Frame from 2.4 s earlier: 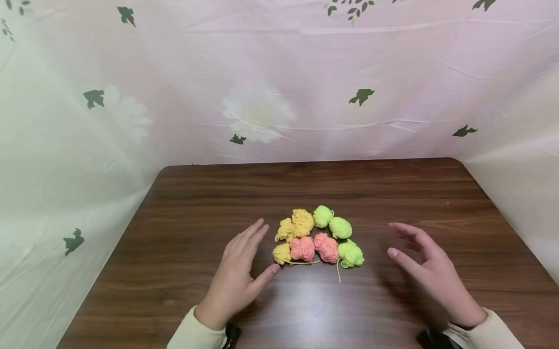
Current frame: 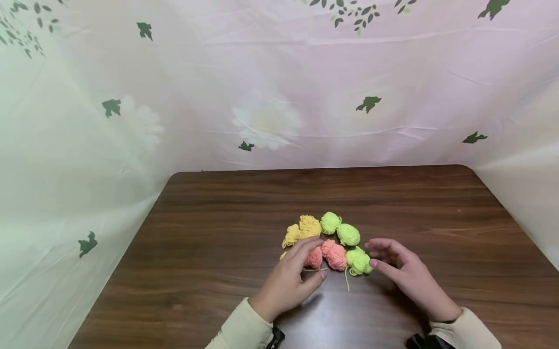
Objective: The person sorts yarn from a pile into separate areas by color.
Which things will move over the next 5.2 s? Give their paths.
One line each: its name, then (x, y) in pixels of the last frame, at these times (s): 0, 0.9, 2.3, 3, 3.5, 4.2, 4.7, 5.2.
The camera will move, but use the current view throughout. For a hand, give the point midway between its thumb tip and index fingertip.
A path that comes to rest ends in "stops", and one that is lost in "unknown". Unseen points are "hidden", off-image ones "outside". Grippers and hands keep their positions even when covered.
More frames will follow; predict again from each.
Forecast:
green yarn ball with loose tail: (358, 261) (359, 263) (363, 263) (370, 257) (375, 252) (383, 246) (392, 239) (401, 232)
left hand: (330, 259) (346, 259) stops
right hand: (374, 255) (365, 264) (367, 264) (375, 259) (381, 253) (391, 246) (400, 239) (410, 231)

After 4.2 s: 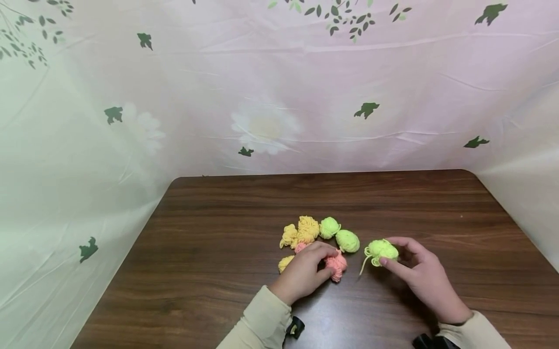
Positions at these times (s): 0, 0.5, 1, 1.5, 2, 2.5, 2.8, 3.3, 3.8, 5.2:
green yarn ball with loose tail: (382, 252) (391, 245) (400, 238) (409, 233) (418, 227) (425, 227) (428, 229) stops
right hand: (390, 252) (399, 245) (409, 237) (418, 231) (426, 226) (433, 226) (436, 226) (437, 228) (445, 223) (412, 229)

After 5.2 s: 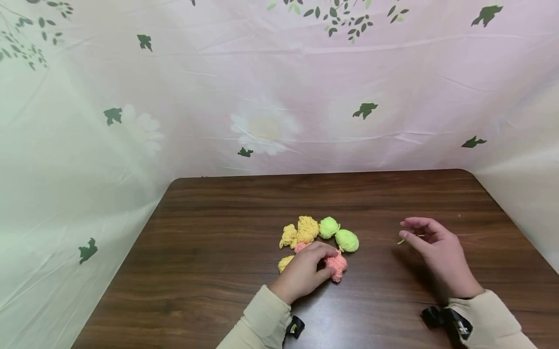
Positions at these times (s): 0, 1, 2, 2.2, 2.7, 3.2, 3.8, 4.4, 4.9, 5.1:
oval green yarn ball: (347, 240) (347, 240) (347, 240) (347, 240) (347, 240) (345, 241) (350, 243) (366, 237) (371, 233) (376, 229)
right hand: (411, 228) (386, 231) (366, 233) (362, 235) (355, 237) (351, 242) (354, 244) (369, 234) (374, 228) (380, 224)

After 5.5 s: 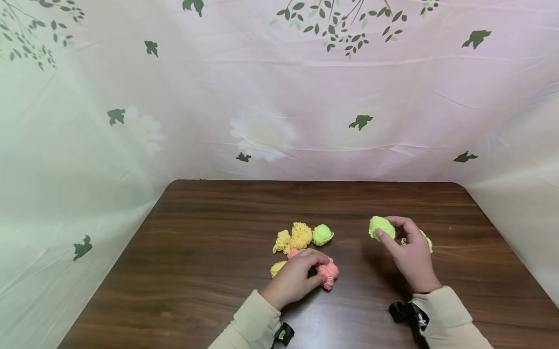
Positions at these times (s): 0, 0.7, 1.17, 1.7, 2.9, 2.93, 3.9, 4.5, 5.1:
oval green yarn ball: (382, 229) (399, 223) (411, 223) (426, 218) (415, 218) stops
right hand: (388, 227) (407, 224) (420, 222) (438, 218) (427, 217) (427, 218) (427, 210) (394, 219) (356, 221)

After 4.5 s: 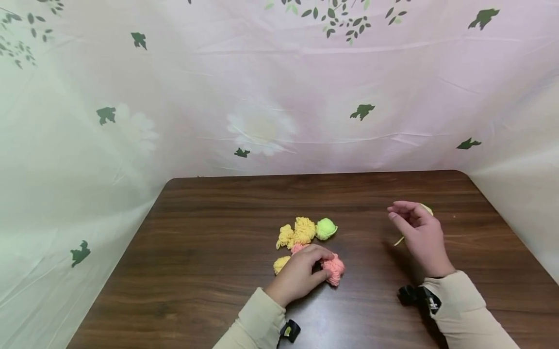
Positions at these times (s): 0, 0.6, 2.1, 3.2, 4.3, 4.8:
round green yarn ball: (326, 229) (326, 229) (328, 232) (350, 245) (378, 256) (392, 259)
right hand: (398, 211) (359, 215) (334, 231) (357, 242) (387, 255) (402, 257)

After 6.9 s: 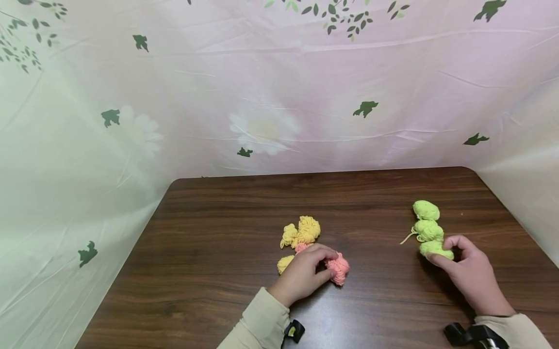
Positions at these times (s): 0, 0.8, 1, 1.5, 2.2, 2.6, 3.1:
round green yarn ball: (435, 252) (439, 252) (440, 252) (446, 256) (441, 253) (438, 251) hidden
right hand: (444, 255) (447, 253) (448, 253) (454, 256) (448, 253) (453, 249) (434, 248)

